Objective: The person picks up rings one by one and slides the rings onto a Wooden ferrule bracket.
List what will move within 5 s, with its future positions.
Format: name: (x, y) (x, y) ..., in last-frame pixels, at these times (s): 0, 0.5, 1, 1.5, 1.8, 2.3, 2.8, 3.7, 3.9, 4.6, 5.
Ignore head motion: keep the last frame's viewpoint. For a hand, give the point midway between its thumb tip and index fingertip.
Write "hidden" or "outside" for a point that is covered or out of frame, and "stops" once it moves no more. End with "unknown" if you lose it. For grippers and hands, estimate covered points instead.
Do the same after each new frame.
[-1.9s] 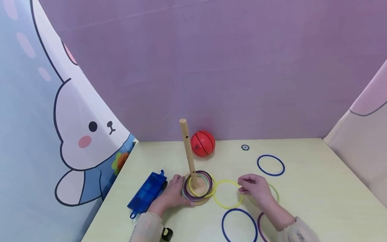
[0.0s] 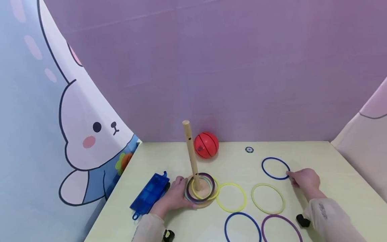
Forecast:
blue plastic ring: (276, 169) (278, 175) (270, 174) (252, 186) (238, 196) (215, 197) (199, 176) (195, 146) (198, 163) (199, 189) (199, 189)
right hand: (290, 177) (292, 180) (283, 178) (265, 185) (251, 191) (228, 190) (214, 171) (210, 145) (211, 161) (220, 183) (239, 190)

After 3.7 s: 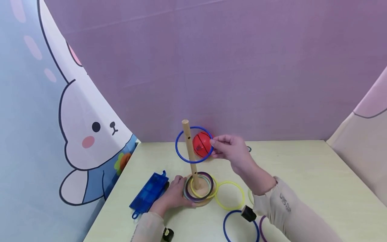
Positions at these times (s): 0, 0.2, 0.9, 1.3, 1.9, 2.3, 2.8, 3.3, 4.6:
blue plastic ring: (194, 145) (197, 162) (199, 187) stops
yellow plastic ring: (230, 196) (230, 196) (230, 196) (230, 196) (230, 195) (230, 197) (231, 195) (234, 188) hidden
right hand: (210, 144) (210, 160) (219, 182) (237, 188) (241, 192) (242, 193) (243, 191) (246, 185) unknown

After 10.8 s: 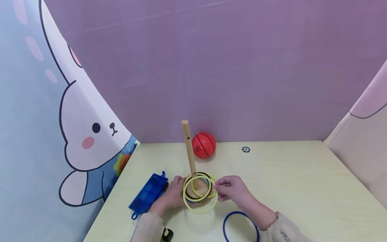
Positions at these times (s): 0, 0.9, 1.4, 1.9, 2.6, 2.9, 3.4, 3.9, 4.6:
yellow-green plastic ring: (200, 194) (187, 142) (195, 153) (198, 185) stops
purple plastic ring: (280, 234) (280, 234) (280, 234) (280, 234) (280, 234) (280, 234) (280, 234) (281, 235) (264, 211)
right hand: (213, 187) (206, 140) (209, 152) (209, 178) (241, 188) (264, 201) (292, 226) (293, 234) (278, 209)

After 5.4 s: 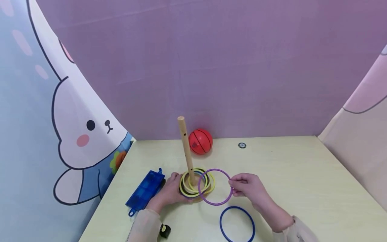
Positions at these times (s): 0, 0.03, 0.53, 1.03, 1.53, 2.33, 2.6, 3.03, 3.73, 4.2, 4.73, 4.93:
purple plastic ring: (215, 187) (213, 187) (192, 175) (190, 138) (194, 146) (197, 179) stops
blue plastic ring: (237, 225) (237, 225) (237, 225) (237, 225) (237, 225) (237, 225) (237, 225) (237, 225) (239, 219) (238, 219) (227, 214) (217, 209)
right hand: (229, 183) (227, 182) (207, 169) (208, 136) (208, 144) (214, 174) (223, 182) (239, 197) (247, 210) (249, 212) (237, 208) (228, 202)

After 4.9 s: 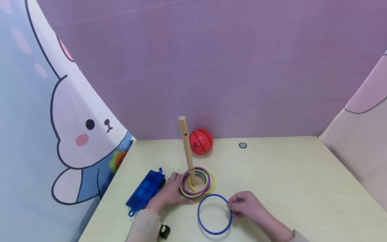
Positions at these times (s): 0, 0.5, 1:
blue plastic ring: (215, 214) (196, 182) hidden
right hand: (226, 206) (210, 177) unknown

